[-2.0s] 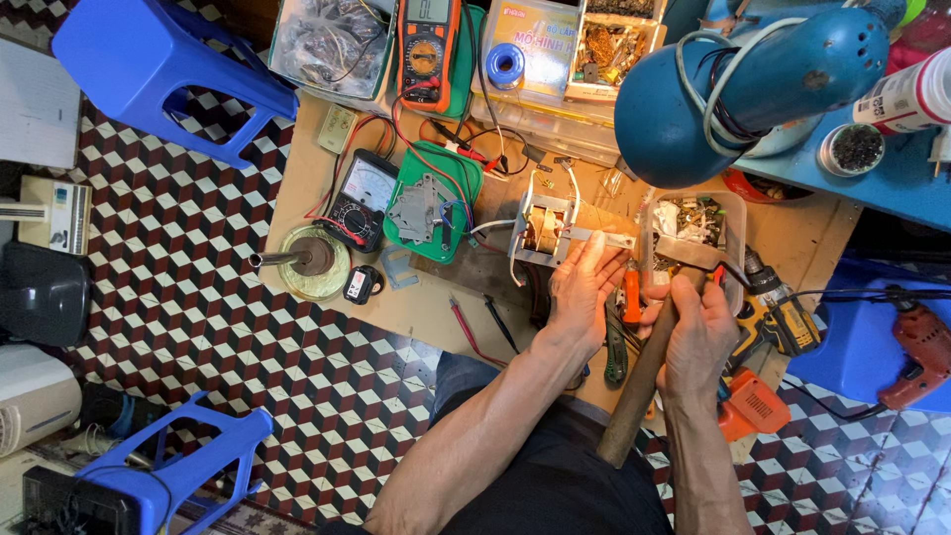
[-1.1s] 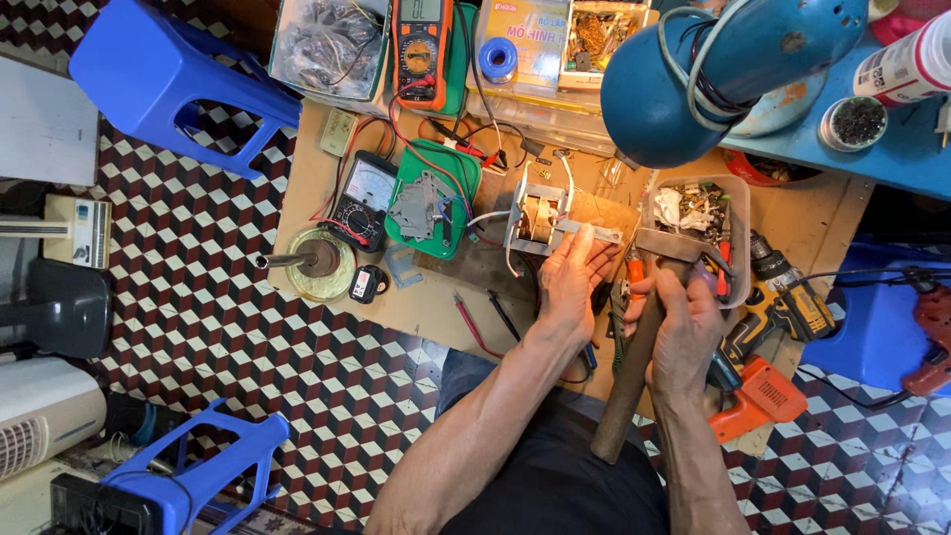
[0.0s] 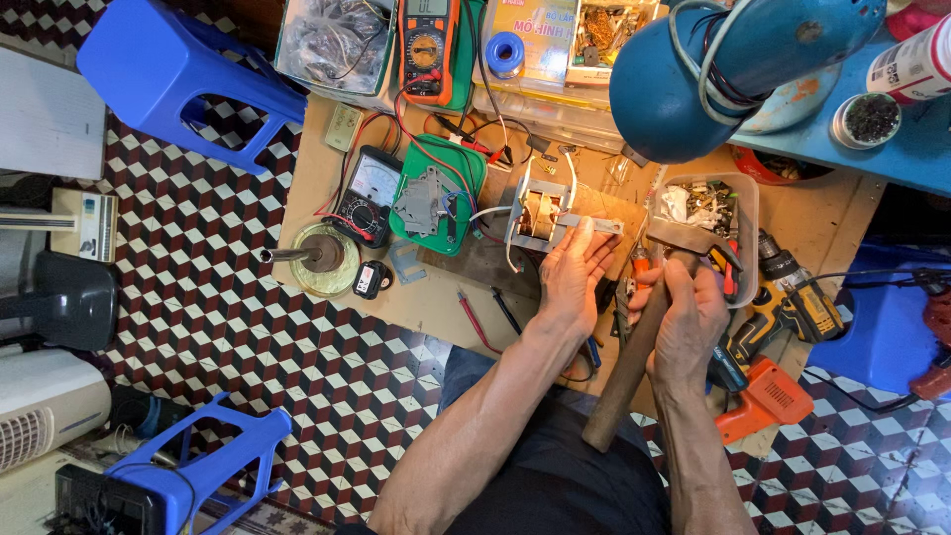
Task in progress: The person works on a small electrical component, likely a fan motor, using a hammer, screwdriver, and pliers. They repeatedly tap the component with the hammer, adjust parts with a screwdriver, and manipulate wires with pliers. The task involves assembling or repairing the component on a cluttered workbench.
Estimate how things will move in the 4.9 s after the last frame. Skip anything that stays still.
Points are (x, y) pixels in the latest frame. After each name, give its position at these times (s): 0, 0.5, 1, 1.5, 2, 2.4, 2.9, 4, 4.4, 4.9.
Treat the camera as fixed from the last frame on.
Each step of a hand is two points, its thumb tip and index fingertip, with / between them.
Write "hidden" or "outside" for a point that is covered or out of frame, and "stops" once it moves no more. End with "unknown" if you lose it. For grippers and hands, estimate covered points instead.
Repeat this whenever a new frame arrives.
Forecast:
wooden-handled hammer: (643, 336) (682, 320) (712, 312) (712, 312) (712, 312) (712, 312) (712, 312) (728, 269) (616, 271) (591, 231)
thin grey metal strip: (588, 223) (582, 224) (579, 234) (565, 223) (579, 260) hidden hidden hidden hidden hidden
left hand: (581, 223)/(596, 220) (579, 224)/(592, 223) (574, 243)/(584, 234) (489, 235)/(497, 230) (534, 250)/(520, 164) (527, 246)/(514, 168) (525, 252)/(529, 168) (544, 238)/(529, 208) (526, 229)/(520, 198) (521, 228)/(513, 198)
right hand: (671, 262)/(657, 270) (675, 269)/(678, 266) (620, 235)/(616, 232) (567, 238)/(565, 238) (573, 288)/(567, 278) (452, 274)/(449, 279) (542, 311)/(536, 309) (707, 259)/(733, 265) (593, 263)/(607, 263) (564, 233)/(581, 215)

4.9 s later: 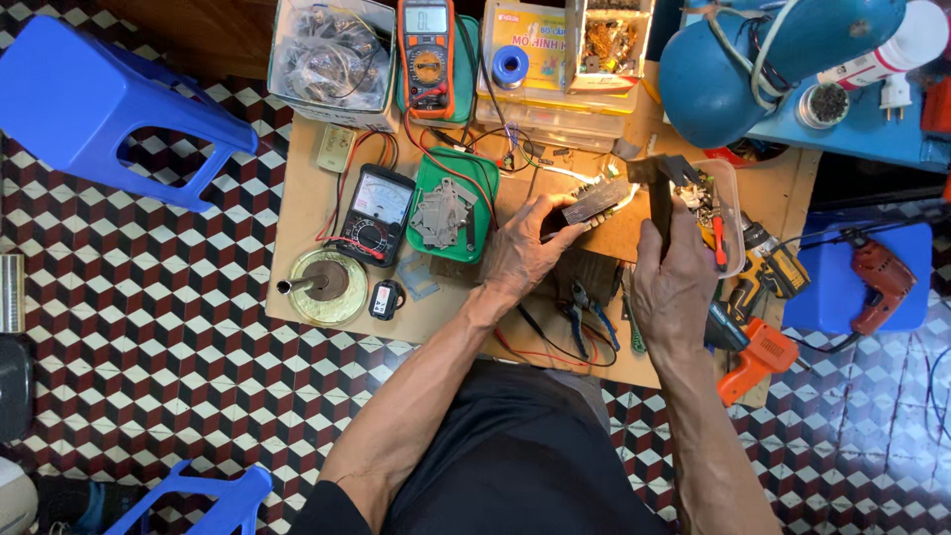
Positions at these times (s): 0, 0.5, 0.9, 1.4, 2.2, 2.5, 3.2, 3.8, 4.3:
wooden-handled hammer: (663, 220) (642, 218) (637, 242) (616, 250) (629, 240) (611, 237) (713, 314) (615, 293) (610, 283)
small transformer with wire leads: (596, 202) (589, 199) (595, 201) (592, 198) (585, 204) (580, 202) (605, 192) (607, 236) (566, 215)
left hand: (580, 226)/(566, 200) (584, 226)/(568, 203) (584, 225)/(571, 198) (577, 227)/(566, 199) (575, 227)/(558, 204) (575, 227)/(556, 204) (593, 193)/(582, 173) (566, 247)/(585, 214) (569, 208)/(552, 186)
right hand: (648, 224)/(659, 206) (627, 232)/(640, 218) (628, 244)/(644, 221) (610, 249)/(624, 228) (616, 242)/(632, 229) (602, 244)/(616, 229) (707, 289)/(711, 274) (627, 235)/(620, 237) (623, 241)/(636, 239)

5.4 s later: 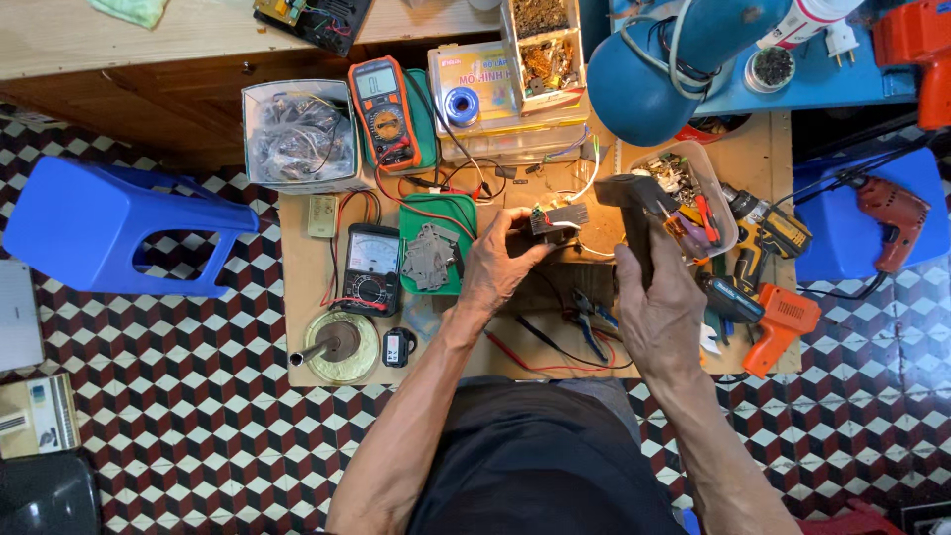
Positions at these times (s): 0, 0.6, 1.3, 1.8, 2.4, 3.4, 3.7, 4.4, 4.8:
wooden-handled hammer: (639, 245) (624, 248) (603, 247) (591, 247) (578, 235) (589, 249) (596, 247) (652, 301) (638, 290)
small transformer with wire leads: (556, 223) (554, 224) (550, 227) (552, 231) (546, 227) (549, 227) (540, 228) (545, 229) (517, 255)
left hand: (545, 248)/(527, 214) (553, 251)/(522, 198) (544, 269)/(541, 254) (554, 277)/(550, 262) (554, 277)/(550, 265) (557, 280)/(552, 267) (528, 268)/(529, 255) (518, 244)/(511, 219) (490, 271)/(487, 242)
right hand: (620, 253)/(638, 222) (605, 256)/(620, 237) (587, 256)/(601, 235) (579, 258)/(592, 239) (567, 249)/(578, 228) (580, 258)/(590, 236) (582, 257)/(591, 238) (632, 299)/(647, 278) (631, 298)/(635, 283)

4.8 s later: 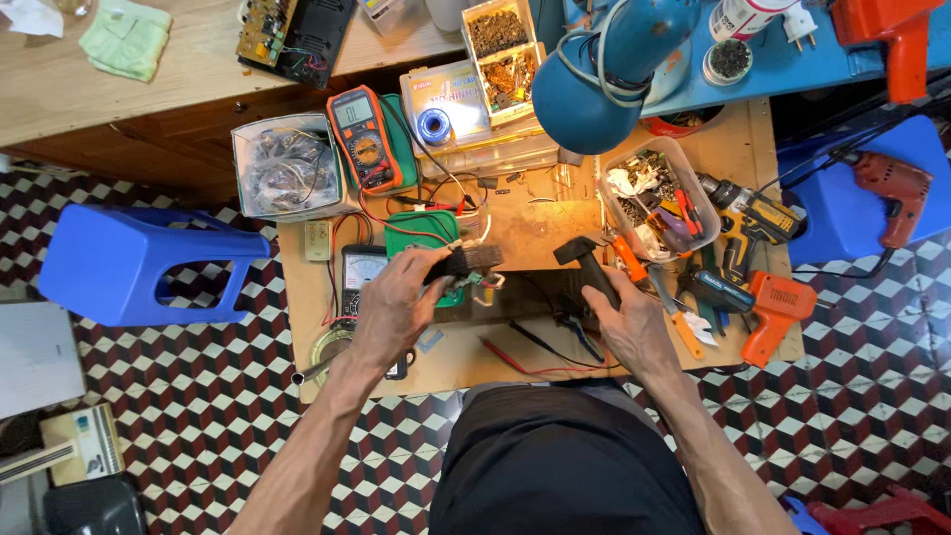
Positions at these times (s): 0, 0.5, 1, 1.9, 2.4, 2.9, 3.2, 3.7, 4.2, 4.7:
wooden-handled hammer: (602, 285) (642, 307) (645, 307) (600, 281) (591, 262) (586, 231) (575, 242) (554, 247) (529, 258) (575, 245)
small transformer with wire leads: (473, 265) (508, 248) (538, 230) (518, 225) stops
left hand: (448, 283)/(442, 255) (494, 265)/(490, 245) (533, 242)/(526, 225) (506, 259)/(502, 236) (502, 244)/(492, 221) stops
right hand: (593, 294)/(601, 278) (634, 311)/(634, 299) (637, 312)/(639, 299) (580, 284)/(594, 258) (570, 268)/(584, 237) (564, 247)/(583, 203) (560, 258)/(572, 219) (541, 264)/(548, 229) (522, 270)/(528, 238) (564, 259)/(573, 227)

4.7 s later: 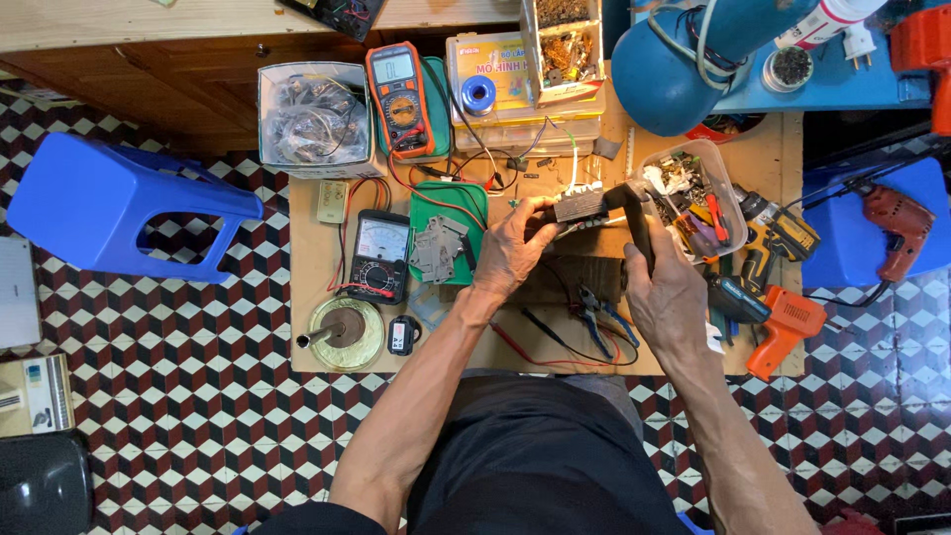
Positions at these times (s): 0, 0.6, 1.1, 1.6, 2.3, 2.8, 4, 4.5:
wooden-handled hammer: (639, 238) (580, 250) (674, 323) (701, 303) (718, 259) stops
left hand: (557, 228)/(550, 200) (564, 230)/(556, 209) (574, 236)/(565, 210) (554, 202)/(550, 196) (543, 221)/(558, 215) (538, 232)/(551, 224) (568, 207)/(567, 184) (570, 206)/(572, 187)
right hand: (632, 250)/(646, 218) (587, 274)/(604, 239) (685, 328)/(700, 311) (705, 283)/(717, 263) (630, 209)/(607, 187) (636, 213)/(619, 198) (615, 256)/(622, 181) (613, 256)/(621, 189)

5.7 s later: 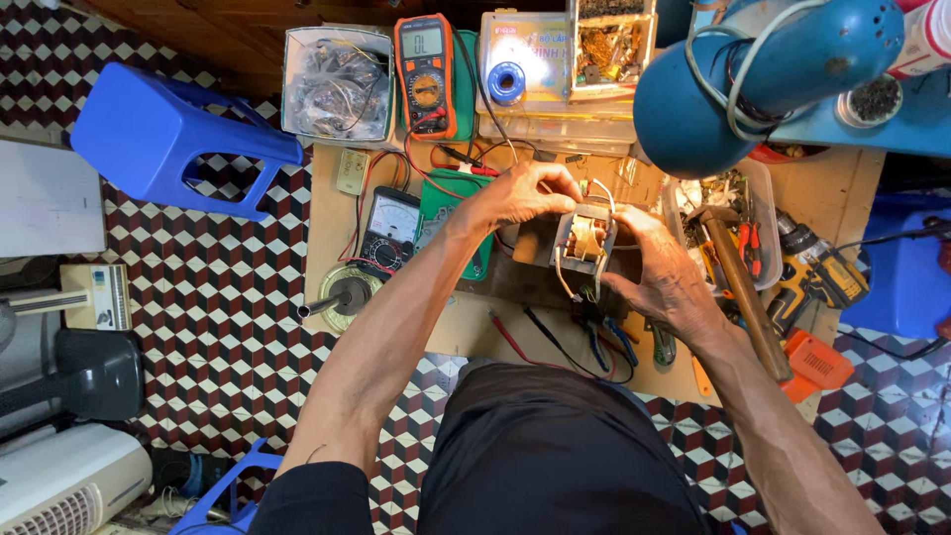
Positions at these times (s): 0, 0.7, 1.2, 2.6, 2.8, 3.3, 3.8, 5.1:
small transformer with wire leads: (584, 241) (581, 234) (565, 238) (593, 246) (591, 243) (595, 237) (597, 232) (598, 225)
knife with yellow-orange handle: (700, 372) (704, 337) (698, 353) (677, 325) (674, 309) (675, 275) (678, 264) (663, 246)
left hand: (570, 204)/(577, 196) (564, 207)/(565, 201) (527, 232)/(526, 220) (611, 282)/(552, 223) (608, 281)/(554, 221) (600, 276)/(563, 206) (594, 275)/(570, 198) (596, 258)/(566, 195)
right hand: (599, 278)/(615, 208) (700, 368)/(710, 362) (693, 380)/(707, 371) (666, 336)/(678, 308) (666, 333)/(674, 306) (669, 301)/(678, 274) (663, 284)/(668, 259) (667, 271)/(664, 253)

